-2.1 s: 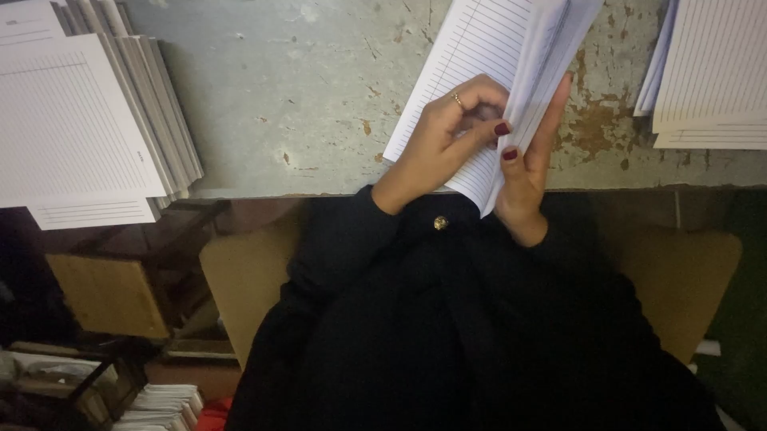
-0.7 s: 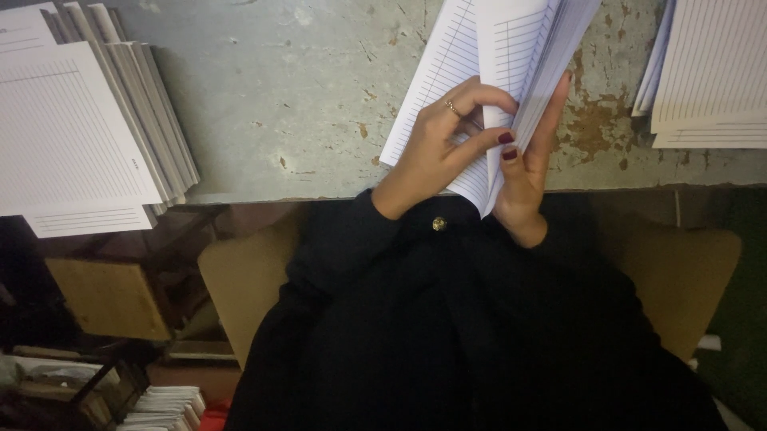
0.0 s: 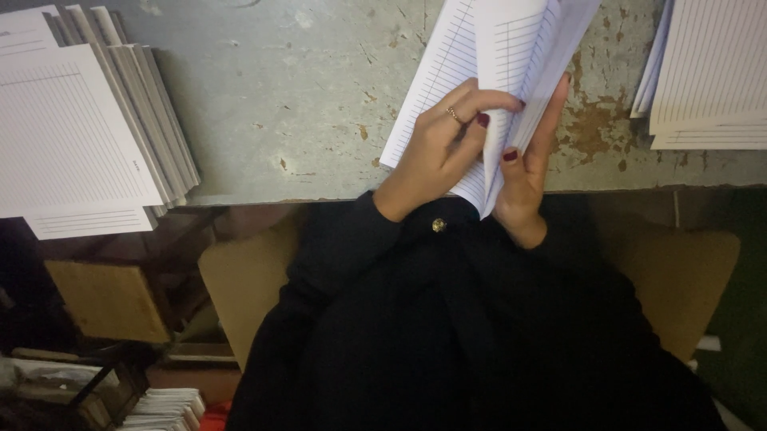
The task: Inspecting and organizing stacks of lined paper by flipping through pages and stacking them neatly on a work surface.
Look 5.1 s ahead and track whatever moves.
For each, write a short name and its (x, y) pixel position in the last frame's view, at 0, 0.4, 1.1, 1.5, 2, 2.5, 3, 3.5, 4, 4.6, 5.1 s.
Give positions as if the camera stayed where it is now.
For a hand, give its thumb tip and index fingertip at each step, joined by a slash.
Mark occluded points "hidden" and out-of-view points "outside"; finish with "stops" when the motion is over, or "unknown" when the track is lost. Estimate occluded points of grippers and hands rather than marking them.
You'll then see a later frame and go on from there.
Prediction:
left hand: (489, 118)/(515, 105) (508, 130)/(514, 104) (490, 118)/(479, 46) (508, 131)/(515, 105) (508, 131)/(516, 106) (506, 129)/(515, 104) (486, 120)/(504, 87) (509, 132)/(515, 109) stops

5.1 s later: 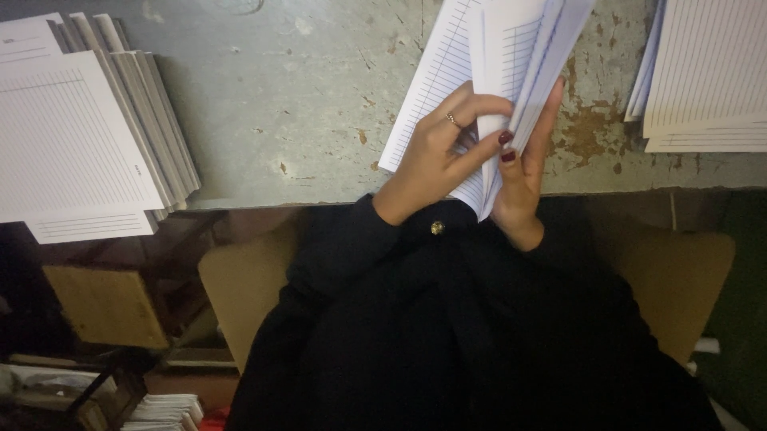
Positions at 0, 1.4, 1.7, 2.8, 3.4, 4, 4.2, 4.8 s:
sheaf of lined paper: (482, 92) (482, 93) (482, 92) (481, 92) (481, 93) (480, 94) (479, 94) (462, 95)
left hand: (503, 136)/(510, 110) (496, 129)/(508, 97) (491, 127)/(509, 111) (506, 138)/(512, 117) (482, 128)/(501, 87) (507, 137)/(511, 117) (506, 134)/(509, 119) (466, 128)/(471, 115)
right hand: (504, 145)/(560, 86) (502, 146)/(560, 88) (505, 146)/(558, 88) (503, 146)/(558, 90) (504, 147)/(556, 89) (505, 147)/(557, 90) (502, 146)/(558, 89) (520, 157)/(560, 102)

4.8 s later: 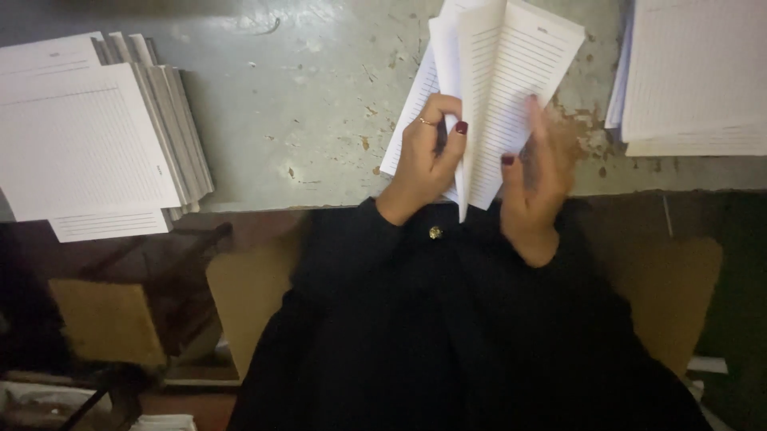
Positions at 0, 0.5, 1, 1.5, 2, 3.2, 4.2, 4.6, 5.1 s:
sheaf of lined paper: (458, 96) (389, 116) (292, 115) (267, 98) (733, 54) (714, 74) stops
sheaf of lined paper: (523, 96) (493, 104) (493, 104) (493, 104) (483, 129) (488, 140) (483, 110) (457, 111) (452, 105)
left hand: (463, 128)/(467, 118) (346, 151)/(309, 100) (280, 161)/(260, 146) (271, 155)/(259, 141) (502, 167)/(525, 140) (485, 166)/(495, 141) (456, 133)/(475, 131) (470, 123)/(484, 136) (480, 151)/(479, 131)
right hand: (512, 155)/(545, 104) (457, 163)/(454, 137) (361, 135)/(354, 100) (380, 153)/(366, 120) (758, 132)/outside (503, 201)/(529, 158) (499, 169)/(556, 136) (490, 169)/(516, 132) (486, 160)/(503, 113)

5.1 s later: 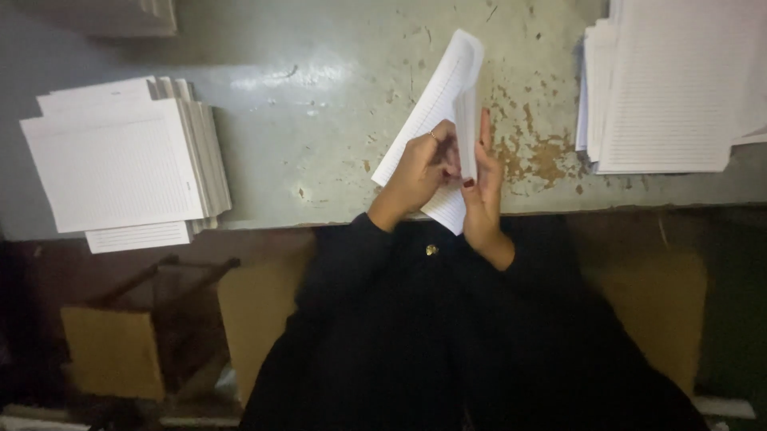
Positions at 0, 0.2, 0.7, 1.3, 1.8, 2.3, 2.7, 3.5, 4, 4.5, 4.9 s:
sheaf of lined paper: (439, 129) (445, 127) (458, 128) stops
left hand: (460, 161)/(461, 148) (475, 155)/(468, 138) (482, 158)/(478, 130) (479, 155)/(475, 135) (479, 155)/(474, 136) (479, 156)/(473, 136) (463, 140)/(439, 89) (477, 150)/(480, 120) (468, 142)/(480, 117) (479, 151)/(482, 119) (477, 150)/(481, 119)
right hand: (467, 171)/(479, 132) (469, 172)/(499, 131) (479, 172)/(511, 136) (476, 166)/(506, 129) (478, 164)/(507, 128) stops

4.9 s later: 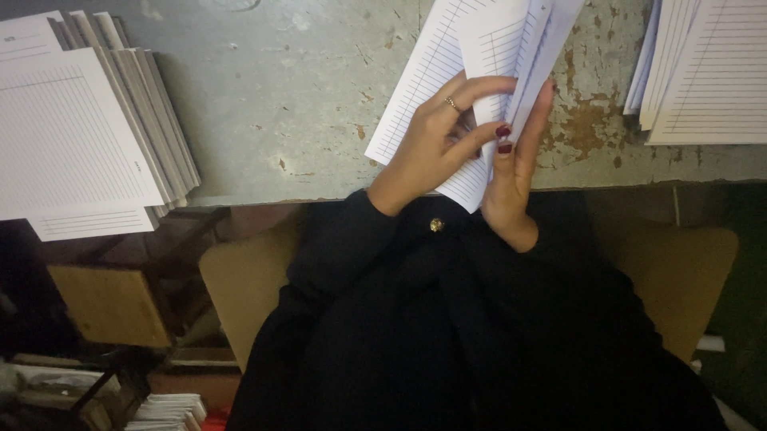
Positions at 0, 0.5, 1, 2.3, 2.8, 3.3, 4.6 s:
left hand: (501, 125)/(510, 84) (505, 132)/(513, 94) (505, 130)/(512, 91) (505, 129)/(510, 92) (488, 117)/(488, 51) (507, 129)/(513, 91) (501, 126)/(509, 83)

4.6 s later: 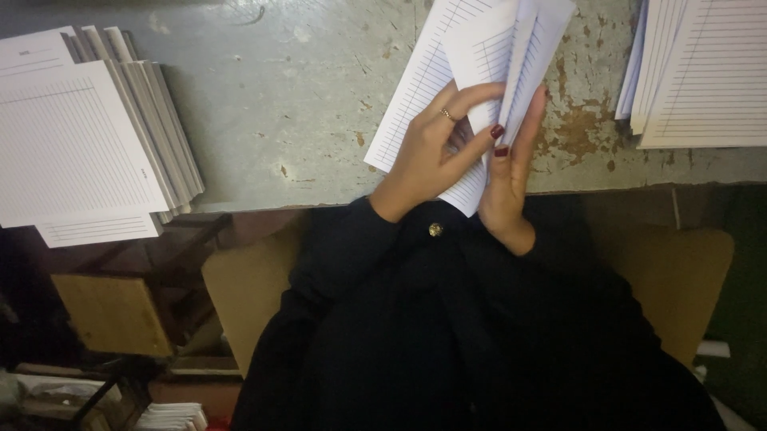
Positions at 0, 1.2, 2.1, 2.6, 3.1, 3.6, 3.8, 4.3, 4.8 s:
left hand: (496, 131)/(502, 89) (500, 131)/(506, 94) (474, 120)/(476, 63) (504, 131)/(506, 96) (501, 131)/(506, 96) (477, 122)/(500, 106) (505, 134)/(504, 107) (502, 130)/(504, 107) (473, 122)/(503, 91)

